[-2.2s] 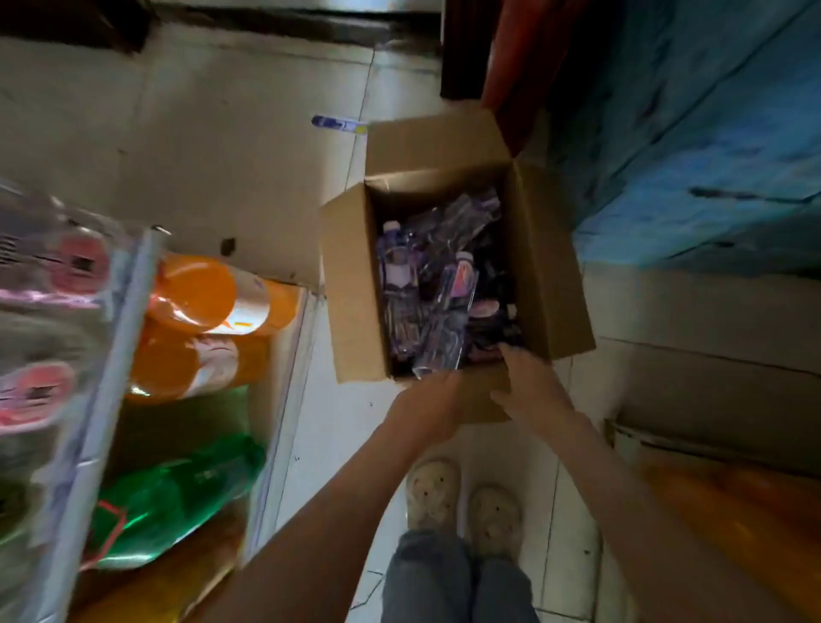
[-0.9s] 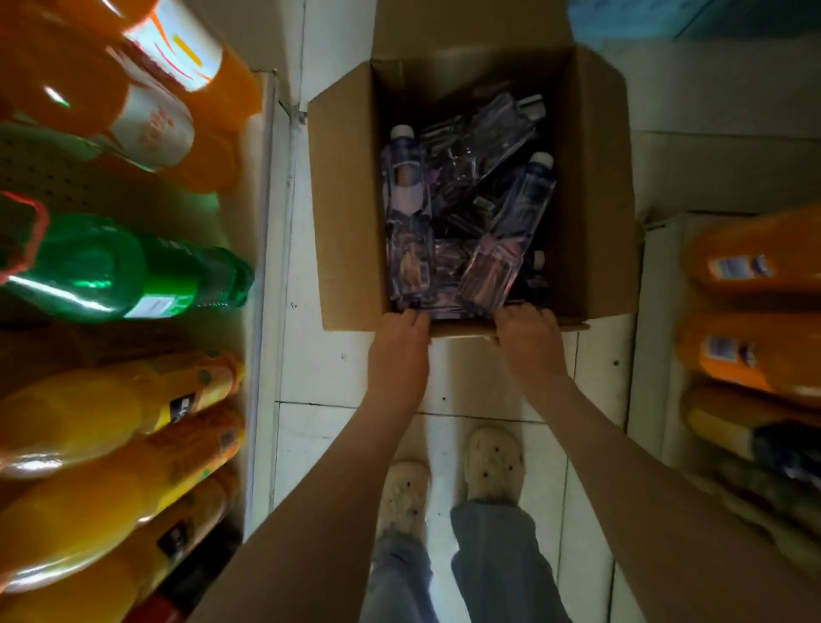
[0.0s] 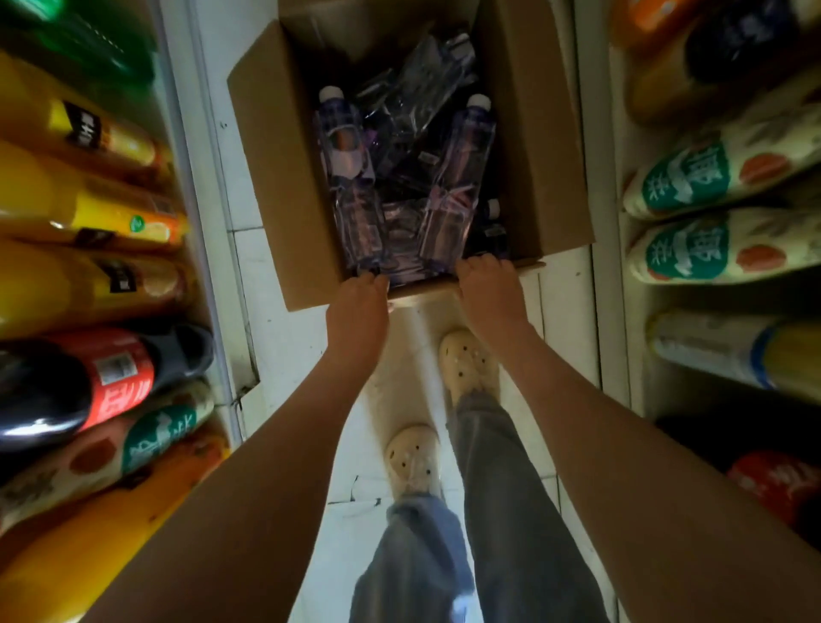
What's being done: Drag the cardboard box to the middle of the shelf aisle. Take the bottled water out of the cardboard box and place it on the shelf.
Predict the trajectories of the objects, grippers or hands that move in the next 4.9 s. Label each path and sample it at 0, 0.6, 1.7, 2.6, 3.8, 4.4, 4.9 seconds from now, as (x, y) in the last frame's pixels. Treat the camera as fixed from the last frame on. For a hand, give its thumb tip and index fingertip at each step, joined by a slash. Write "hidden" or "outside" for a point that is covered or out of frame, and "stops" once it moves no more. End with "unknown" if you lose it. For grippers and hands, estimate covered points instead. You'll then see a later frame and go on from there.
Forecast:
open cardboard box: (410, 148) outside outside outside outside stops
clear purple-tinted water bottle: (457, 188) (457, 188) (457, 188) (457, 188) outside hidden hidden
left hand: (378, 298)/(380, 284) (397, 467)/(399, 444) outside outside outside unknown
right hand: (466, 279)/(459, 264) (484, 451)/(471, 425) outside outside outside unknown

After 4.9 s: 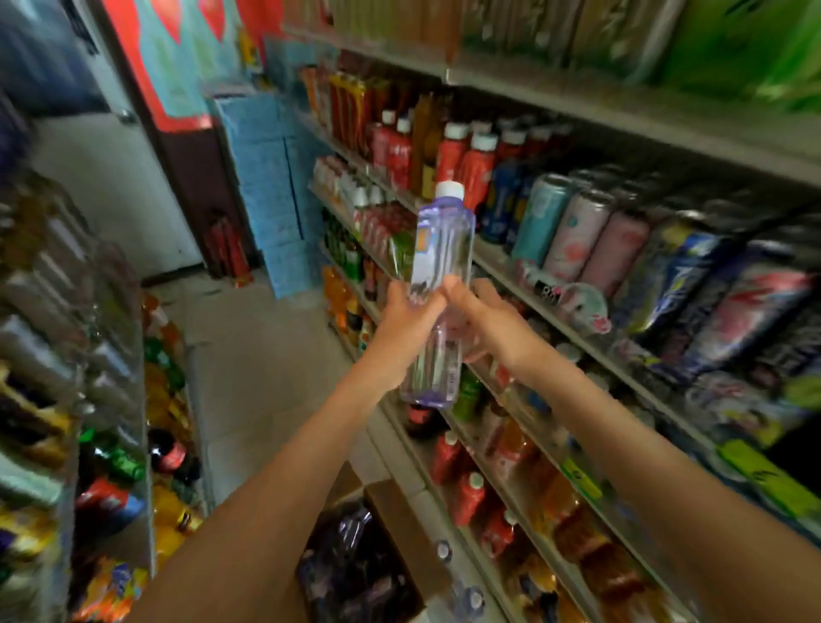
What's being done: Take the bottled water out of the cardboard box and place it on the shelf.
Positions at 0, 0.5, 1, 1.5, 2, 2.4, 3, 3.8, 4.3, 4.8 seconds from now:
clear purple-tinted water bottle: (439, 298) (588, 222) outside outside outside outside outside stops
left hand: (457, 280)/(433, 288) (598, 171)/(610, 168) outside outside outside outside outside (365, 431)/(367, 437) (344, 603)/(324, 616) (349, 599)/(329, 606)
right hand: (440, 274)/(443, 292) (624, 155)/(580, 156) outside outside outside outside outside (404, 412)/(406, 412) (379, 556)/(376, 558) (396, 549)/(394, 553)

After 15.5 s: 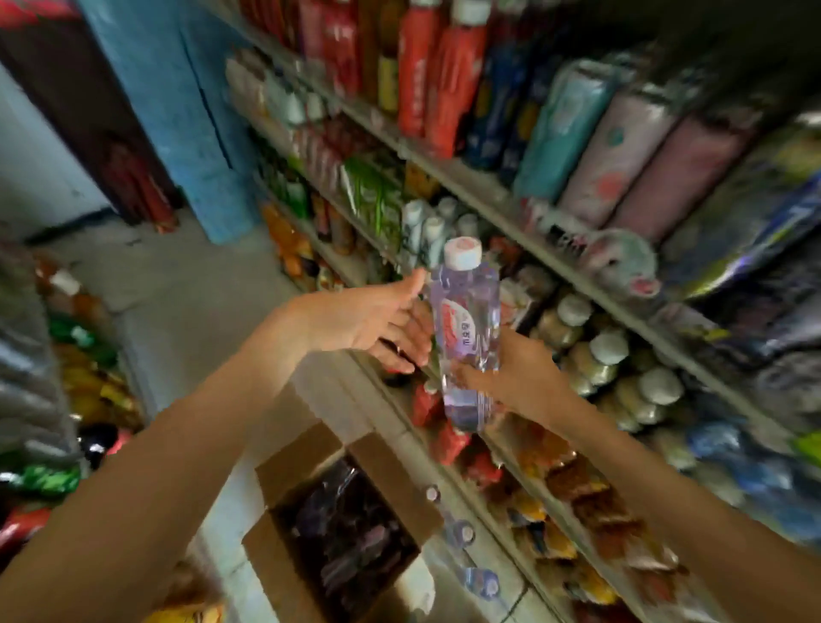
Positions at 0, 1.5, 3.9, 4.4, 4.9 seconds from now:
clear purple-tinted water bottle: hidden hidden (369, 552) (411, 459) (586, 311)

